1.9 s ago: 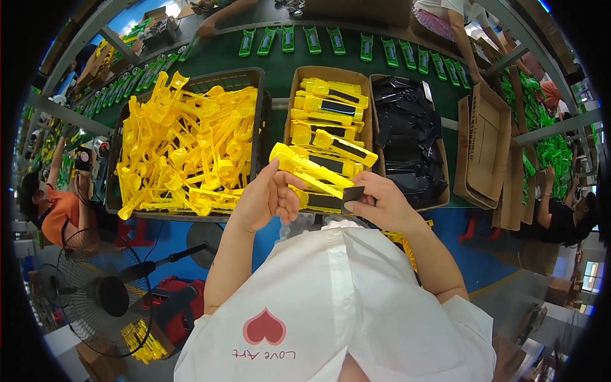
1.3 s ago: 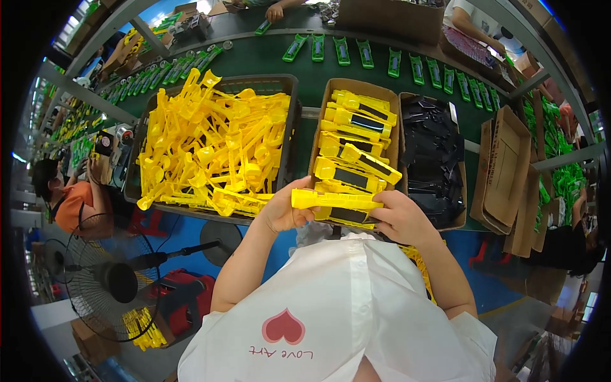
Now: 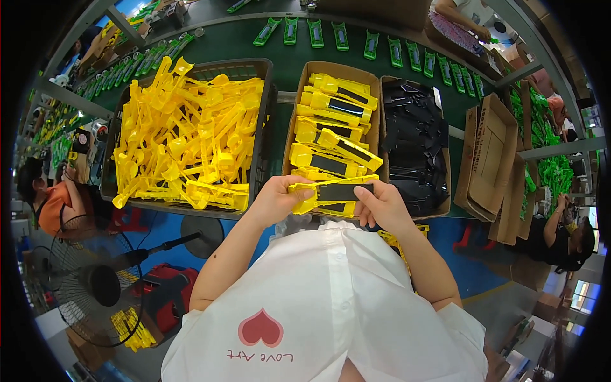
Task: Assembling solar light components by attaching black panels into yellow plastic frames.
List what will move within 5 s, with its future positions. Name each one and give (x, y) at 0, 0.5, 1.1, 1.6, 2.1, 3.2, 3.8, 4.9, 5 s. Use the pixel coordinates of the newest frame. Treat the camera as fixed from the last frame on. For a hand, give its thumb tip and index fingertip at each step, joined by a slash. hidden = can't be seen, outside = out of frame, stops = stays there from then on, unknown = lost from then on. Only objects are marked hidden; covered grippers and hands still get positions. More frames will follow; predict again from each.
yellow plastic frame: (329, 190) (340, 190) (335, 194) (340, 191) (337, 127) (349, 133) stops
black rectangular panel: (344, 192) (346, 191) (338, 196) (343, 195) (341, 129) (354, 135) stops
yellow plastic frame: hidden hidden hidden hidden hidden (194, 117) (160, 124) (317, 137) (316, 139)
black rectangular panel: hidden hidden hidden hidden (387, 136) (370, 171) (357, 178) stops
left hand: (312, 193)/(314, 189) (325, 193)/(326, 186) (324, 199)/(319, 192) (342, 186)/(324, 181) (328, 145)/(330, 123) (204, 129)/(192, 128) (160, 126)/(159, 124) (295, 163)/(311, 158) (293, 165)/(309, 160)
right hand: (355, 190)/(356, 198) (357, 187)/(371, 188) (350, 194)/(353, 189) (335, 206)/(345, 184) (377, 147)/(392, 148) (365, 182)/(366, 183) (356, 188)/(356, 183) (349, 175)/(347, 162) (351, 174)/(350, 162)

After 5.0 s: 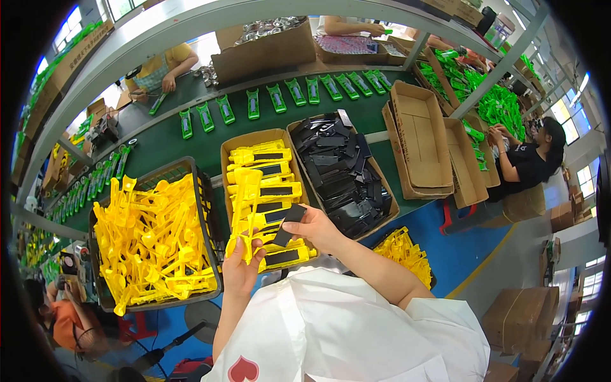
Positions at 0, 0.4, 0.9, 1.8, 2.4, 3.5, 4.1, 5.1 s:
yellow plastic frame: (244, 210) (254, 219) (259, 221) (263, 221) (249, 220) (269, 246) (294, 244) (267, 201)
black rectangular panel: (289, 225) (283, 228) (282, 230) (274, 236) (274, 227) (275, 247) (298, 247) (267, 201)
left hand: (234, 238)/(247, 228) (243, 245)/(254, 237) (246, 245)/(257, 238) (249, 244)/(263, 236) (238, 237)/(245, 227) (249, 258)/(251, 253) (293, 249)/(283, 251) (237, 202)/(228, 184)
right hand: (283, 226)/(280, 216) (286, 224)/(285, 217) (288, 226)/(289, 222) (287, 238)/(284, 230) (297, 232)/(294, 230) (285, 236)/(298, 224) (295, 252)/(299, 236) (363, 162)/(366, 163)

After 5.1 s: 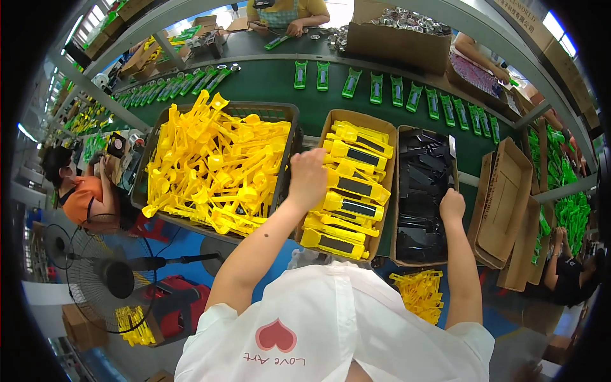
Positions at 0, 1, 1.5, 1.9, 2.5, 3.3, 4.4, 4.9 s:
yellow plastic frame: hidden (331, 186) (346, 190) (343, 187) (338, 180) (337, 181) (325, 188) (329, 183)
black rectangular panel: (450, 183) (374, 201) (349, 204) (345, 213) stops
left hand: (322, 171)/(321, 151) (308, 202)/(312, 183) (328, 206)/(337, 205) (325, 212)/(330, 209) (329, 214)/(330, 200) (323, 214)/(328, 205) (316, 209)/(320, 206) (321, 210)/(329, 205)
right hand: (446, 195)/(447, 197) (375, 204)/(377, 195) (369, 213)/(375, 194) (378, 211)/(370, 214) (355, 221)/(358, 221) stops

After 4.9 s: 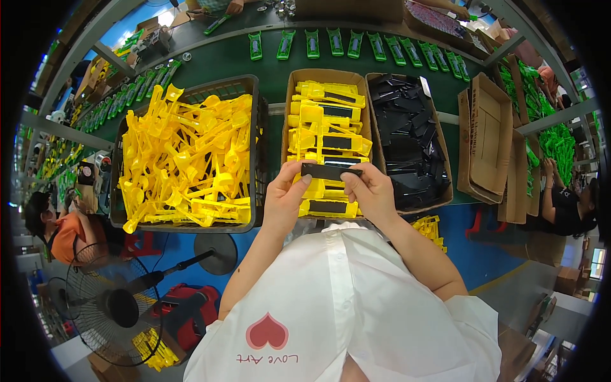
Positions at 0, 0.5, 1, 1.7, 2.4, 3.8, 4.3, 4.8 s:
yellow plastic frame: (307, 143) (320, 178) (326, 193) (345, 191) (342, 120) (341, 135) (329, 136) (326, 132)
black rectangular panel: (331, 173) (343, 179) (336, 190) (349, 194) (349, 121) (346, 135) (333, 136) (331, 131)
black rectangular panel: hidden hidden hidden hidden hidden (382, 134) (389, 122) (355, 134)
left hand: (306, 174)/(312, 166) (301, 185)/(301, 175) (310, 194)/(313, 190) (337, 200)/(316, 198) (322, 129)/(325, 112) (334, 131)/(332, 110) (317, 134)/(313, 119) (311, 133)/(320, 125)
right hand: (343, 178)/(344, 175) (355, 179)/(359, 182) (347, 186)/(355, 188) (350, 194)/(364, 187) (384, 188)/(384, 177) (375, 137)/(381, 138) (385, 127)/(393, 128) (352, 146)/(355, 145)

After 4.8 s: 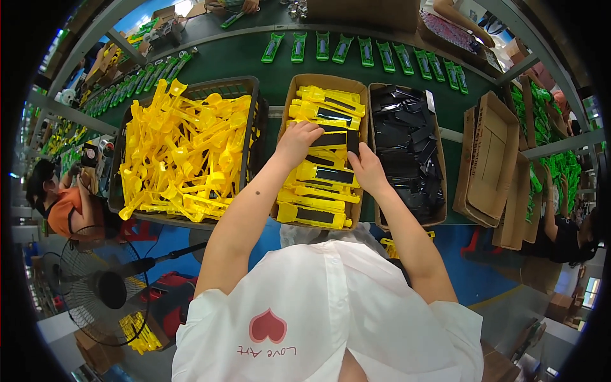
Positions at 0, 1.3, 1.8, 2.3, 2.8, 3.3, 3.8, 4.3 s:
yellow plastic frame: (324, 139) (330, 125) stops
black rectangular panel: (328, 139) (334, 125) stops
yellow plastic frame: hidden (215, 123) (314, 169) (348, 199) (348, 197) (350, 193) (347, 95) (344, 97)
black rectangular panel: (353, 144) (351, 183) (364, 195) (363, 199) (354, 196) (352, 195) (352, 143) (350, 99)
left hand: (310, 139)/(320, 132) (223, 139)/(218, 132) (284, 175)/(291, 169) (328, 197)/(332, 193) (327, 195)/(332, 192) (343, 196)/(330, 195) (342, 102)/(343, 89) (343, 126)/(341, 111)
right hand: (349, 156)/(353, 155) (352, 198)/(357, 186) (372, 198)/(372, 199) (372, 199)/(374, 204) (364, 193)/(382, 190) (350, 199)/(369, 193) (396, 202)/(401, 190) (419, 157)/(429, 163)

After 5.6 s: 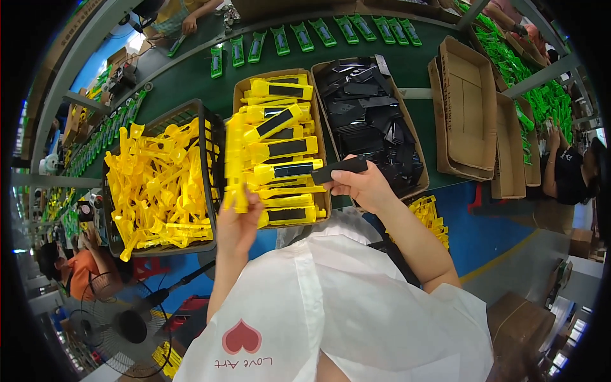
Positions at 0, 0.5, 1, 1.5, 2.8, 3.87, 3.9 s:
yellow plastic frame: (236, 162) (296, 157) (295, 156) (292, 157) (317, 166) (288, 151) (289, 152)
black rectangular panel: (339, 170) (320, 175) (317, 174) (315, 173) (316, 176) (306, 162) (307, 162)
left hand: (230, 195)/(238, 182) (282, 184)/(296, 177) (282, 187)/(296, 180) (284, 186)/(299, 178) (307, 196)/(311, 184) (283, 178)/(293, 169) (284, 179)/(294, 170)
right hand: (334, 175)/(333, 170) (339, 176)/(336, 175) (343, 174)/(344, 163) (339, 169)/(343, 162) (339, 165)/(341, 154) (340, 162)/(344, 159) (341, 159)/(344, 156)

